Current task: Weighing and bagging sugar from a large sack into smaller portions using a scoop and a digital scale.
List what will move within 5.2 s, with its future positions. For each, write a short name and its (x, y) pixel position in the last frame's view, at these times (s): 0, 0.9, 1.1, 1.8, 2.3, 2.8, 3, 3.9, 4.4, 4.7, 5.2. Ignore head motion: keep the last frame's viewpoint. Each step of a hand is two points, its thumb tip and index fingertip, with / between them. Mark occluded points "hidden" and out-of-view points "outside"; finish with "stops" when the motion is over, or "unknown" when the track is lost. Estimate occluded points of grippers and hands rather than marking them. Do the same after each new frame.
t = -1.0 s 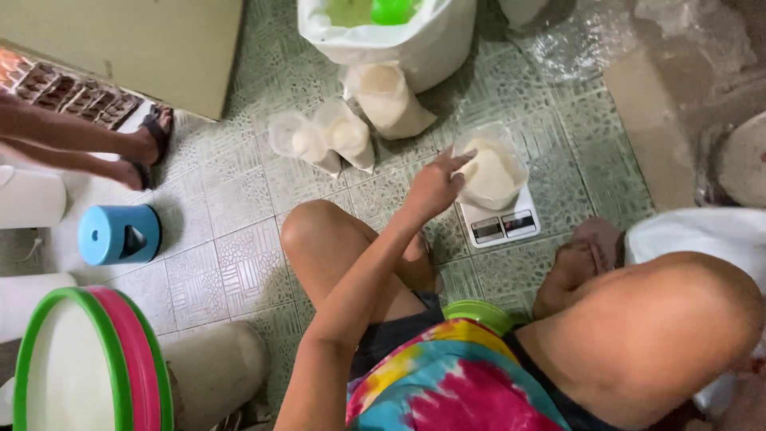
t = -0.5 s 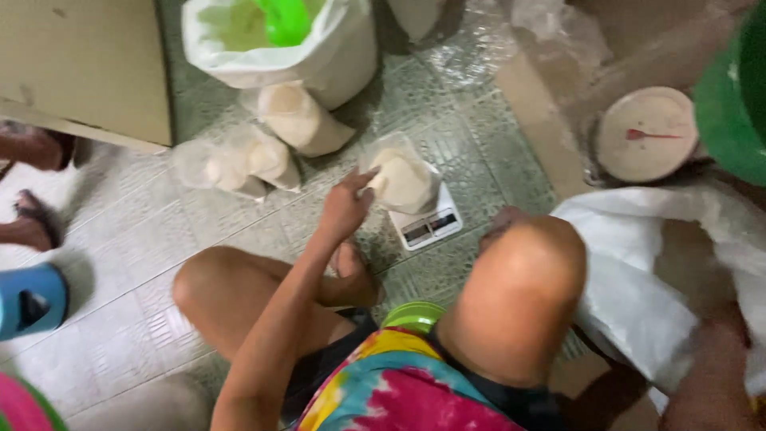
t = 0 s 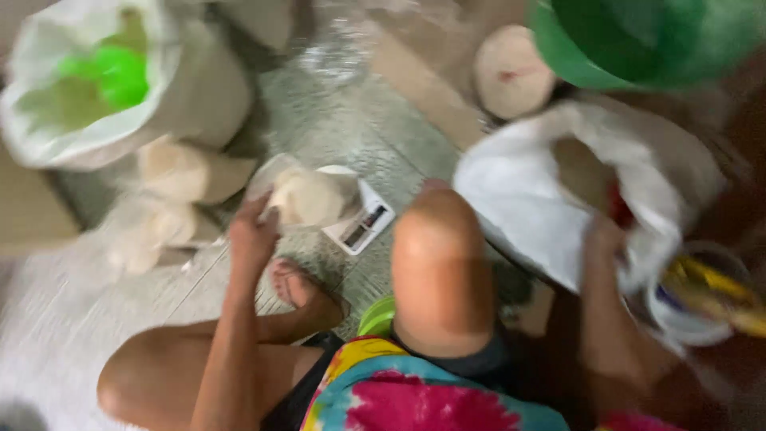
red plastic scoop: (618, 204) (594, 206) (610, 182) (398, 141) (331, 180) (337, 176) (334, 172) (322, 182) stops
right hand: (626, 210)/(628, 192) (575, 260)/(604, 248) (605, 251)/(630, 229) (488, 178)/(463, 134) (403, 181)/(375, 156) (409, 176)/(381, 150) (411, 174)/(381, 148) (390, 182)/(365, 158) stops

